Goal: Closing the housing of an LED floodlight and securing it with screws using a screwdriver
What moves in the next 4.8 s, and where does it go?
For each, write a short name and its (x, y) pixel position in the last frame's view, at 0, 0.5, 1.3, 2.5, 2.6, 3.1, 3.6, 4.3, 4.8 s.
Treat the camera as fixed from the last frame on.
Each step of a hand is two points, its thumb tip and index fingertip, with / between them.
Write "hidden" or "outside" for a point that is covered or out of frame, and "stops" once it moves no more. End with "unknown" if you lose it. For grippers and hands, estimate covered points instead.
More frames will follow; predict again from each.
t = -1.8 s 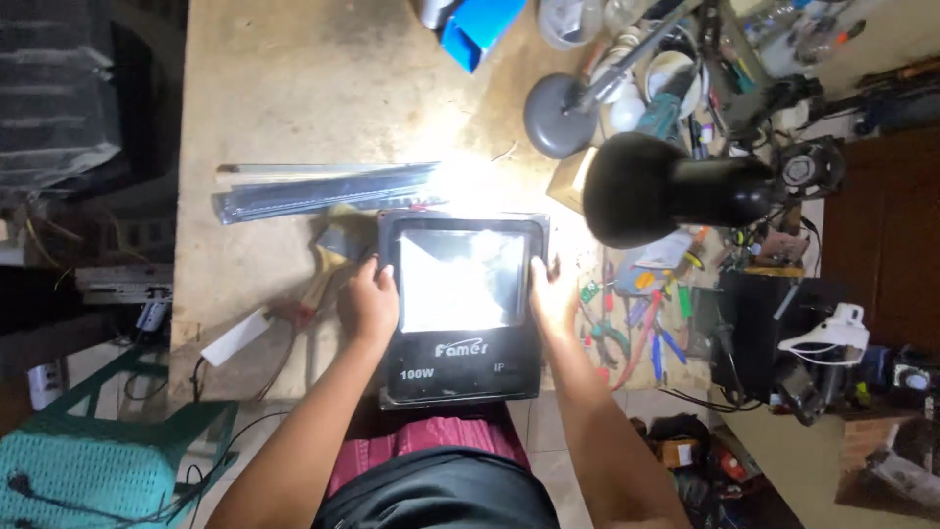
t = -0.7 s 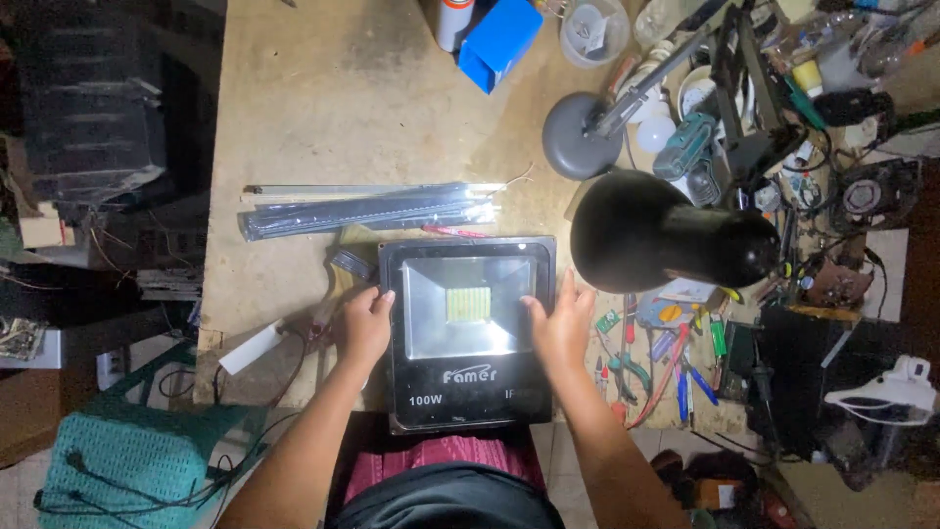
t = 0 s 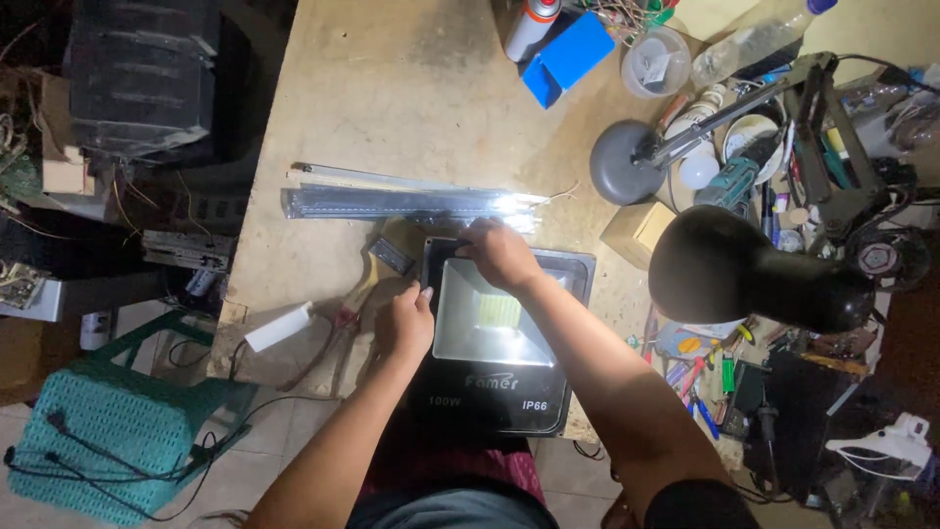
black LED floodlight: (499, 338) (500, 339) (499, 339) (499, 340) (498, 339) (500, 341) (488, 321) (501, 334) (497, 337)
left hand: (428, 291)/(419, 290) (427, 292)/(419, 289) (426, 290)/(421, 288) (438, 292)/(426, 288) (436, 290)/(427, 286) (437, 292)/(428, 284) (428, 323)/(411, 317) (437, 268)/(415, 261) (439, 232)/(424, 236)
right hand: (462, 251)/(461, 241) (460, 251)/(460, 243) (441, 255)/(443, 243) (446, 251)/(446, 242) (446, 251)/(446, 240) (456, 250)/(455, 230) (563, 431)/(558, 424) (580, 363)/(599, 354) (588, 265)/(587, 268)

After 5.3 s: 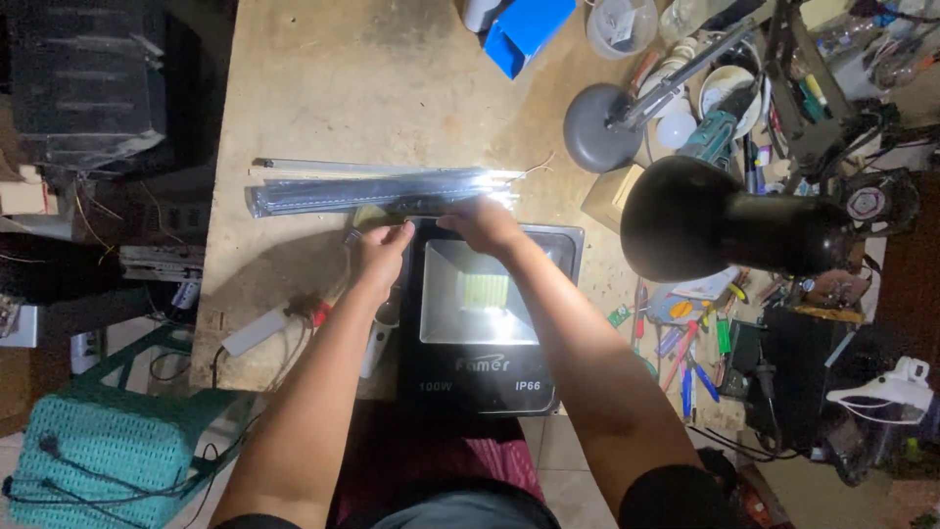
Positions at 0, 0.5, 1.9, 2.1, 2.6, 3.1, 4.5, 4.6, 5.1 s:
black LED floodlight: (486, 317) (487, 310) (484, 313) (482, 311) (479, 312) (478, 304) (481, 299) (482, 299) (468, 306)
left hand: (412, 221)/(404, 229) (415, 259)/(405, 258) (419, 259)/(404, 260) (419, 260)/(407, 261) (408, 251)/(401, 256) (407, 241)/(399, 245) (416, 233)/(408, 239) (417, 234)/(409, 240) (404, 237)/(398, 239)
right hand: (440, 219)/(443, 215) (441, 219)/(449, 220) (567, 279)/(563, 278) (567, 278)/(566, 276) (563, 279)/(568, 271) (562, 268)/(565, 262) (569, 276)/(566, 273) (571, 276)/(566, 272) (594, 300)/(598, 293)

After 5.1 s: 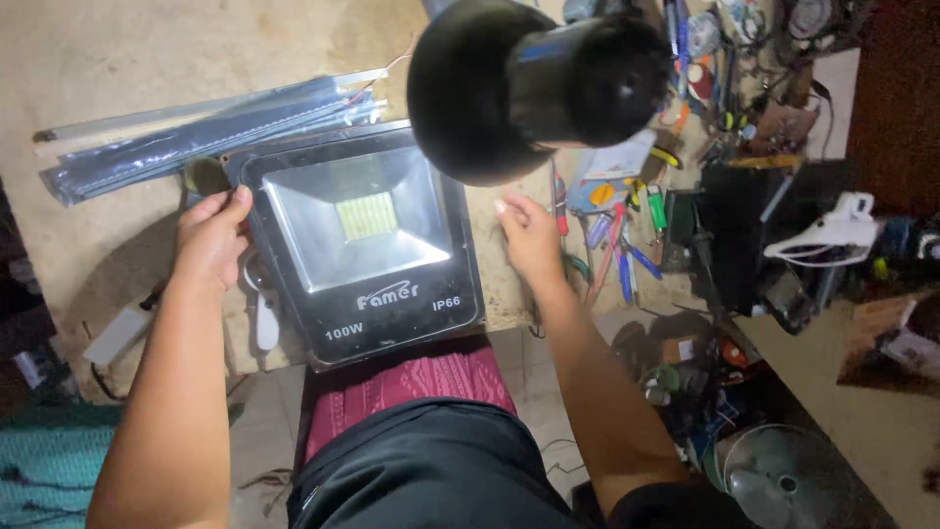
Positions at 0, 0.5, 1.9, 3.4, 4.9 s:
long screwdriver with red and black handle: hidden (554, 242) (628, 332) (602, 372) (755, 192)
black desk lamp: (521, 88) (521, 88) (521, 88) (521, 88) outside
left hand: (249, 185)/(250, 189) (246, 185)/(204, 182) (522, 215)/(531, 227) (385, 333)/(390, 318) outside
right hand: (499, 206)/(506, 197) (550, 319)/(565, 310) (697, 415)/(696, 400) (732, 458)/(726, 431) (901, 234)/outside

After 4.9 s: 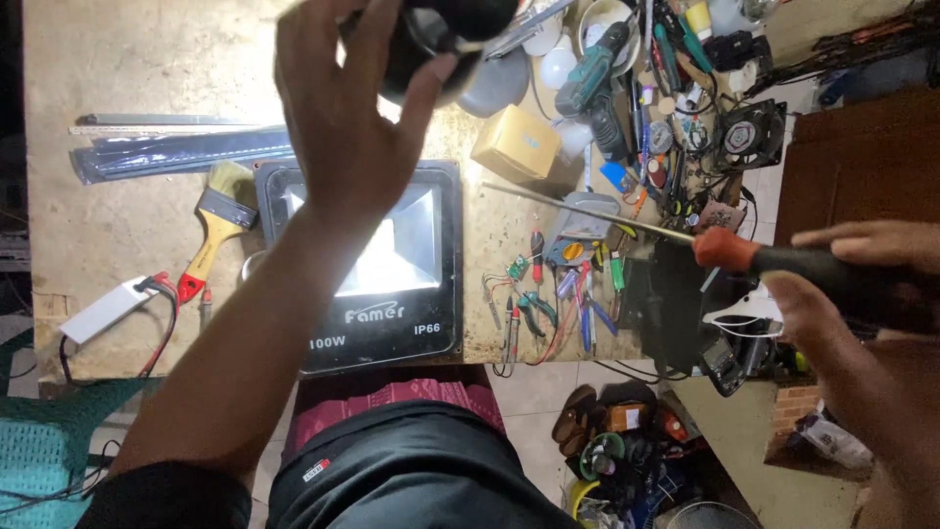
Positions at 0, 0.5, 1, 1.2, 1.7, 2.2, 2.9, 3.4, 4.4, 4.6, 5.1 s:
long screwdriver with red and black handle: (690, 240) (630, 176) (623, 159) (622, 157) (600, 151) (594, 156) (594, 149) (606, 160) (576, 170) (571, 174) (569, 166)
black desk lamp: (433, 37) (466, 62) stops
left hand: (443, 53)/outside (431, 147)/(427, 153) (426, 136)/(423, 146) (412, 160)/(410, 170) (410, 175)/(406, 186) (412, 178)/(407, 189) (399, 203)/(393, 214) (418, 171)/(409, 181) (420, 166)/(418, 175) (413, 169)/(406, 173) (414, 169)/(408, 176)
right hand: (782, 276)/(840, 242) (708, 205)/(761, 147) (698, 183)/(744, 123) (693, 174)/(739, 131) (680, 174)/(710, 121) (663, 192)/(680, 132) (689, 183)/(672, 116) (711, 194)/(723, 147) (660, 186)/(699, 96) (654, 201)/(674, 116) (656, 205)/(679, 112)

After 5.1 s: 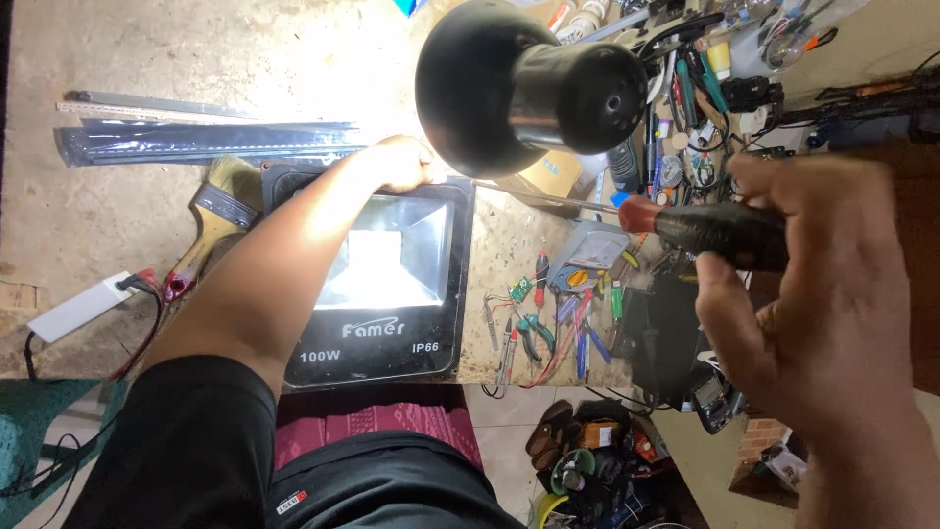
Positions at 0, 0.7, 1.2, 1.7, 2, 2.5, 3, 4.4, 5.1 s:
left hand: (429, 178)/(421, 186) (260, 134)/(262, 136) (280, 158)/(276, 158) (282, 159)/(272, 158) (283, 159)/(271, 156) (284, 159)/(274, 156) stops
right hand: (711, 264)/(748, 173) (692, 225)/(729, 150) (692, 213)/(719, 169) (712, 201)/(718, 135) (697, 194)/(717, 119) (696, 237)/(741, 116) (697, 213)/(708, 162) (701, 237)/(719, 211) (689, 224)/(740, 198)

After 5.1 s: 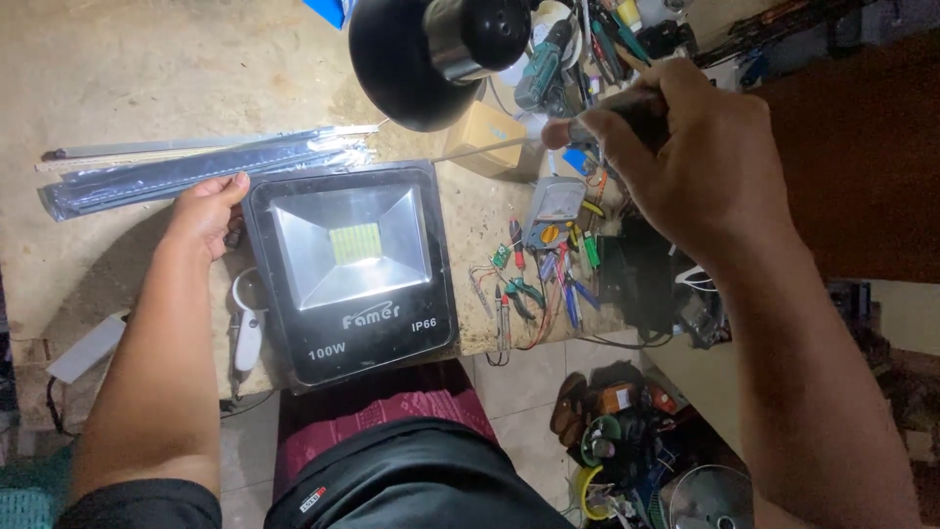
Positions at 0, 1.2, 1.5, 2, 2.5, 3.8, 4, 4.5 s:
long screwdriver with red and black handle: (543, 137) (603, 176) (632, 249) (609, 277) (617, 282) (529, 302) (520, 296) (381, 226)
left hand: (252, 177)/(248, 177) (245, 167)/(234, 173) (207, 232)/(183, 196) (232, 256)/(220, 222) (376, 252)/(372, 236) (308, 257)/(310, 247) (274, 281)/(291, 268) (214, 209)/(218, 206)
right hand: (593, 121)/(630, 93) (674, 200)/(709, 183) (689, 294)/(712, 281) (654, 308)/(672, 291) (664, 318)/(692, 302) (671, 339)/(688, 312) (677, 323)/(698, 285) (532, 252)/(554, 188)

